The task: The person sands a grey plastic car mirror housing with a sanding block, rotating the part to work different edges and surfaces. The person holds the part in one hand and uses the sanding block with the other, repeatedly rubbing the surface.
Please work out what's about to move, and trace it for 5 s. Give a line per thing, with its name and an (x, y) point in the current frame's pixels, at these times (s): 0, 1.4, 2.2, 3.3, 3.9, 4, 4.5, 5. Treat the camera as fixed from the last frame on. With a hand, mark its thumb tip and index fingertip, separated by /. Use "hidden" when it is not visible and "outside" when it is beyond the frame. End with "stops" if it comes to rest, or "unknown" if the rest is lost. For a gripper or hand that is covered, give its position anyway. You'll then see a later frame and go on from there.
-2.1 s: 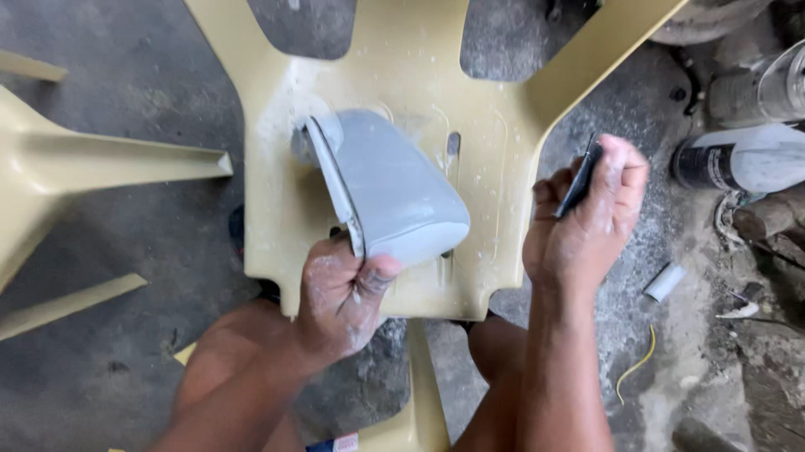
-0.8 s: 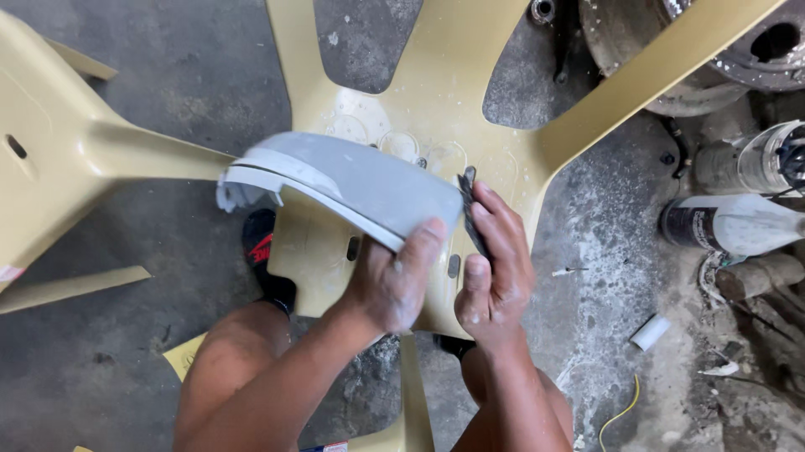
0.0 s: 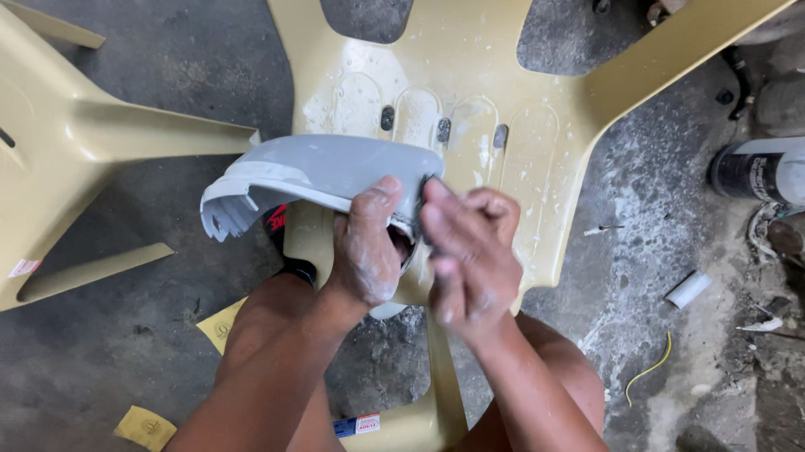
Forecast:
grey plastic mirror housing: (330, 178) (333, 189) (333, 186) (328, 186) (325, 181) (342, 181) (348, 175) (335, 175)
black sanding block: (425, 207) (441, 175) (472, 148) (457, 154) (419, 223) (469, 157) (472, 161) (466, 163)
left hand: (380, 184)/(402, 178) (386, 204)/(396, 189) (367, 202)/(379, 204) (371, 192)/(393, 197) (382, 205)/(397, 195) (410, 197)/(421, 192) (409, 191)/(427, 186) (392, 191)/(408, 189)
right hand: (441, 249)/(427, 199) (447, 232)/(434, 181) (485, 163)/(462, 142) (436, 213)/(427, 180) (406, 260)/(407, 224) (463, 210)/(449, 187) (461, 208)/(452, 176) (452, 218)/(445, 187)

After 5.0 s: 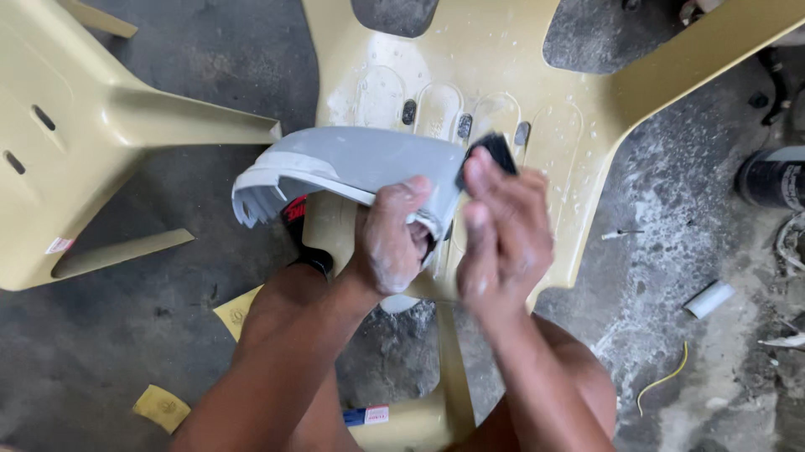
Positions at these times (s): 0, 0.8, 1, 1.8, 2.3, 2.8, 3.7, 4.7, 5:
grey plastic mirror housing: (355, 168) (364, 189) (363, 186) (368, 182) (376, 183) (380, 189) (379, 195) stops
black sanding block: (488, 159) (533, 163) (520, 230) (496, 207) (477, 226) (495, 254) (496, 252) stops
left hand: (410, 186)/(426, 184) (379, 224)/(420, 199) (380, 222)/(419, 206) (404, 216)/(427, 211) (422, 218)/(456, 201) (452, 225)/(473, 238) (461, 222)/(483, 236) (466, 221)/(495, 234) (464, 223)/(494, 233)
right hand: (472, 214)/(466, 183) (541, 170)/(548, 155) (551, 210)/(532, 183) (480, 215)/(503, 164) (423, 300)/(477, 254) (436, 291)/(498, 277) (443, 290)/(506, 270) (449, 291)/(510, 265) (451, 292)/(511, 268)

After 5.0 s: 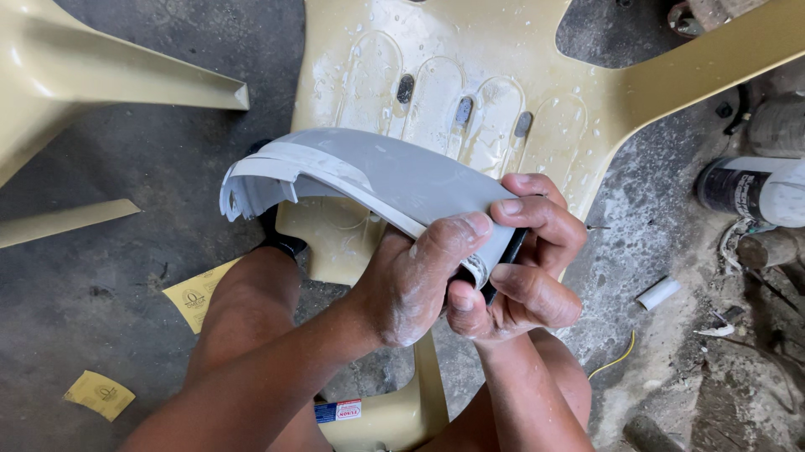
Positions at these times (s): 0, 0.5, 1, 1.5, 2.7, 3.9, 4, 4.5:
grey plastic mirror housing: (375, 183) (375, 182) (373, 187) (370, 185) (364, 185) (362, 180) stops
black sanding block: (508, 254) (508, 251) (563, 232) (523, 261) (510, 279) (516, 239) (486, 298) (486, 295)
left hand: (467, 220)/(493, 231) (467, 225)/(490, 239) (447, 222)/(467, 228) (438, 218)/(456, 222) (431, 215)/(440, 224) (419, 200)/(417, 215) (420, 202)/(425, 210) (422, 203)/(438, 200)
right hand: (453, 295)/(515, 271) (450, 298)/(507, 280) (556, 240)/(613, 219) (506, 258)/(546, 246) (493, 251)/(506, 227) (492, 225)/(495, 210) (475, 305)/(480, 248) (469, 258)/(478, 234)

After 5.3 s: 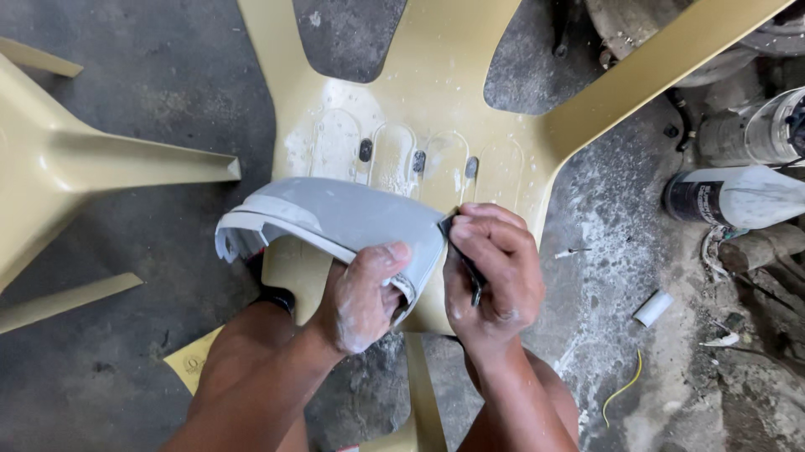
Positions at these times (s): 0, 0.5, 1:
black sanding block: (464, 257) (461, 286) (456, 279)
right hand: (456, 239)/(465, 236) (447, 271)/(450, 257) (443, 262)/(447, 248)

